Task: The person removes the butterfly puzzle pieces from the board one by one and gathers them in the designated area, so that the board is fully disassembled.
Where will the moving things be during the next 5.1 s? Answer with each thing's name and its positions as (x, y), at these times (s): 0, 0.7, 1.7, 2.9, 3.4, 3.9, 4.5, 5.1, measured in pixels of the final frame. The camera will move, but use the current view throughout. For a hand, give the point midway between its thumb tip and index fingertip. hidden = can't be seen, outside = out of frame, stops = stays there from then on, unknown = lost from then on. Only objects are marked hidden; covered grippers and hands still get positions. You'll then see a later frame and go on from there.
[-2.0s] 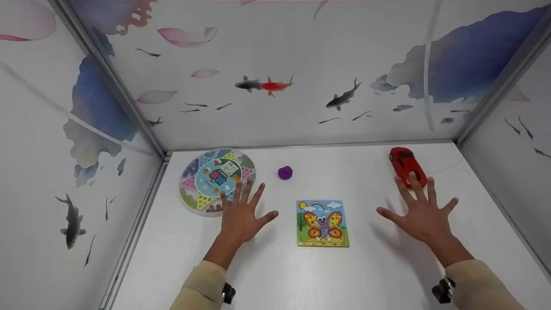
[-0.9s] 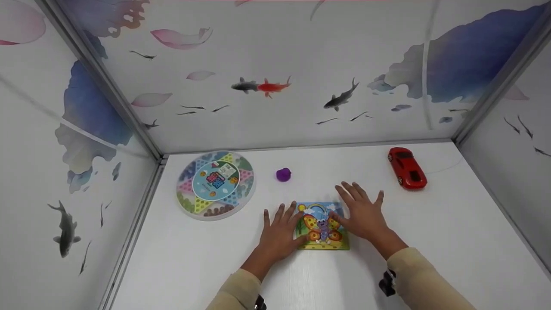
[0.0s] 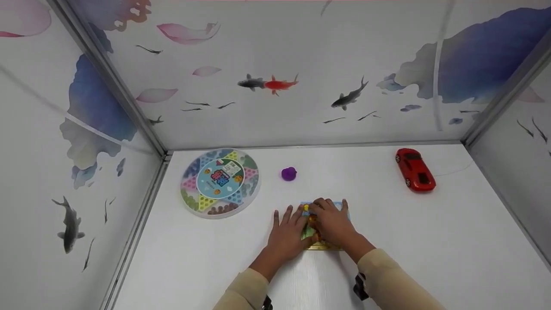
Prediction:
puzzle piece with yellow sun: (308, 210) (308, 210) (309, 208) (347, 206) (357, 208) stops
right hand: (314, 214) (312, 213) (311, 214) (350, 209) (360, 213) (361, 214) (339, 214) (322, 212)

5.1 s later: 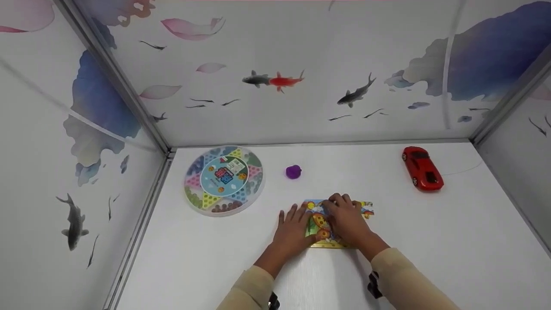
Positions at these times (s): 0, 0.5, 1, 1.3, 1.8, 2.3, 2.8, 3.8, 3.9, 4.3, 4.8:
puzzle piece with rainbow: (326, 208) (327, 207) (327, 206) (326, 206) (326, 205) (330, 204) (357, 205) (381, 207) stops
right hand: (327, 211) (328, 208) (327, 208) (328, 209) (326, 209) (331, 208) (359, 208) (382, 209) (381, 209) (381, 209) (363, 208)

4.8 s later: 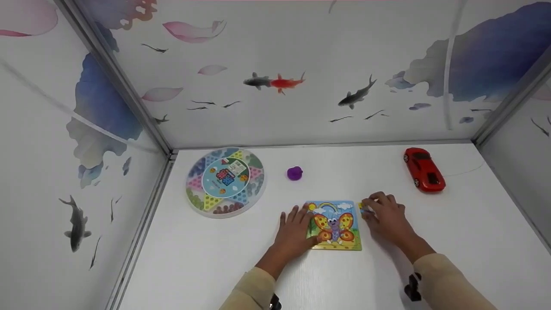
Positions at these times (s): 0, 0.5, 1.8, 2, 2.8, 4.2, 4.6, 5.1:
puzzle piece with cloud and wing tip: (346, 209) (346, 209) (344, 209) (344, 209) (343, 209) (350, 207) (363, 208) (387, 206)
right hand: (365, 209) (345, 212) (343, 210) (344, 210) (343, 215) (352, 212) (368, 211) (389, 211)

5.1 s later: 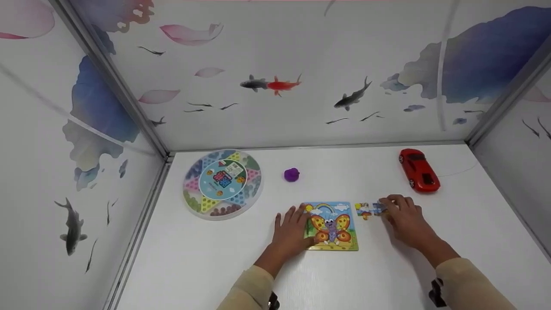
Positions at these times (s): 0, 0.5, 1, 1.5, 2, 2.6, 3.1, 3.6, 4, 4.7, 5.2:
puzzle piece with cloud and wing tip: (383, 207) (394, 208) (397, 209) (396, 209) (395, 209) (400, 211) stops
right hand: (385, 212) (395, 213) (397, 214) (396, 215) (394, 213) (347, 213) (321, 223) (314, 226) stops

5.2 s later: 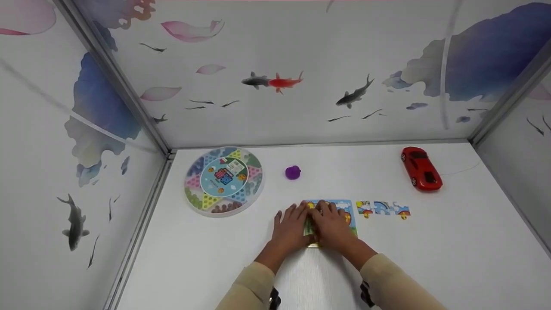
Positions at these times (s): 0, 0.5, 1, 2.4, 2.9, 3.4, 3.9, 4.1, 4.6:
puzzle piece with tree and yellow wing: (312, 222) (312, 222) (330, 221) (366, 223) (365, 223) (367, 223) stops
right hand: (313, 222) (314, 225) (331, 222) (367, 228) (368, 228) (346, 224) (328, 221) (326, 221) (330, 225)

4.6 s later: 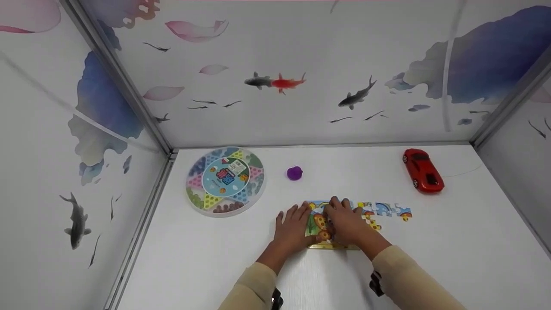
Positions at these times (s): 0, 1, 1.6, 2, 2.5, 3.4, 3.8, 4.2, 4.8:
puzzle piece with purple butterfly face: (330, 221) (330, 221) (330, 222) (330, 222) (335, 223) (370, 224) (387, 226) stops
right hand: (331, 226) (329, 224) (328, 227) (329, 228) (336, 232) (368, 230) (384, 231) (388, 234) (386, 235)

